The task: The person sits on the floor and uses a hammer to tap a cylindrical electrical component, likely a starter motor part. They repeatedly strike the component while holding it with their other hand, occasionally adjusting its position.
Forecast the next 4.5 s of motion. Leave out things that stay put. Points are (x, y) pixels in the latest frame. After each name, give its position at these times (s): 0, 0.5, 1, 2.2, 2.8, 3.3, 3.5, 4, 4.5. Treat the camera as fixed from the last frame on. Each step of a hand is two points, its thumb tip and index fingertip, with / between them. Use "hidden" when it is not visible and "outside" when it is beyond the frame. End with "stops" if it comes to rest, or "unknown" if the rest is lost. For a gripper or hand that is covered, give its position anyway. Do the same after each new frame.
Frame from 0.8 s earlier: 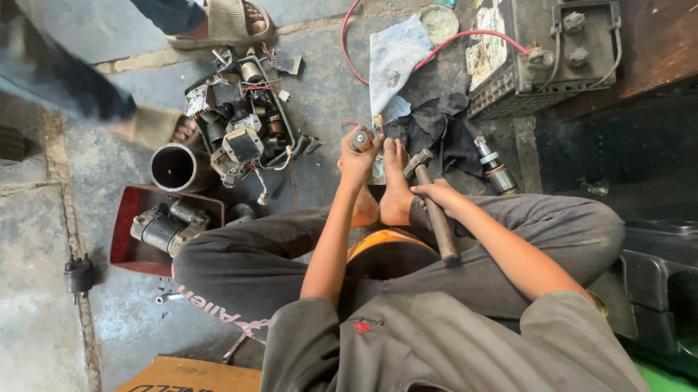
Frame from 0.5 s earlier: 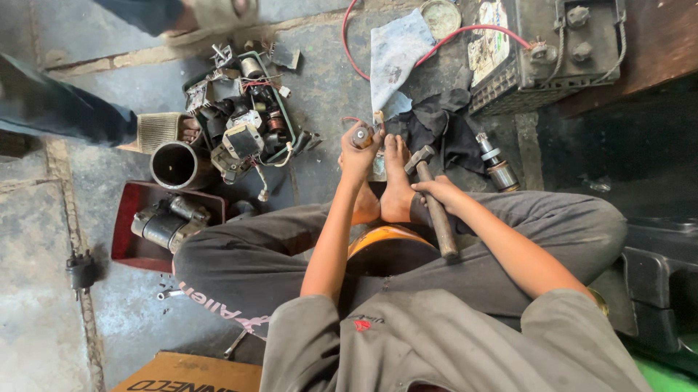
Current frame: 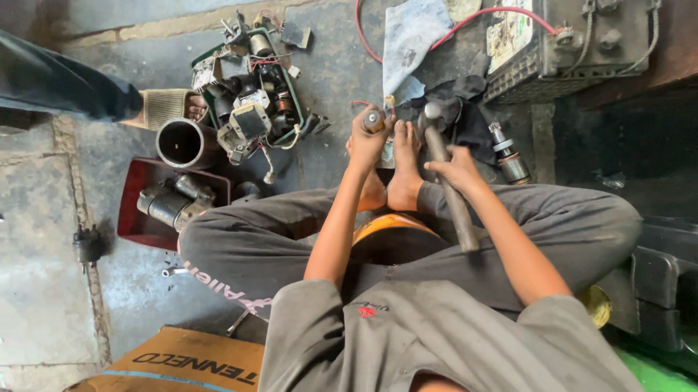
hammer with dark handle: (448, 174) (428, 177) (435, 175) (431, 187) (436, 191) (449, 208) (444, 228) (477, 244) (484, 152)
screwdriver with amber handle: (374, 122) (371, 120) (387, 121) (386, 131) (394, 124) (403, 131) (393, 132) (376, 136) (289, 227)
left hand: (395, 117)/(384, 124) (391, 118)/(384, 117) (403, 122)/(390, 103) (399, 131)/(387, 112) (399, 125)/(391, 114) (408, 133)/(404, 115) (409, 144)/(390, 111) (409, 129)/(368, 104) (183, 278)/(247, 184)
right hand: (424, 162)/(433, 153) (403, 180)/(410, 152) (411, 182)/(419, 165) (406, 206)/(419, 199) (419, 201)/(435, 191) (417, 232)/(432, 225) (417, 246)/(431, 226) (434, 262)/(452, 247) (462, 105)/(462, 100)

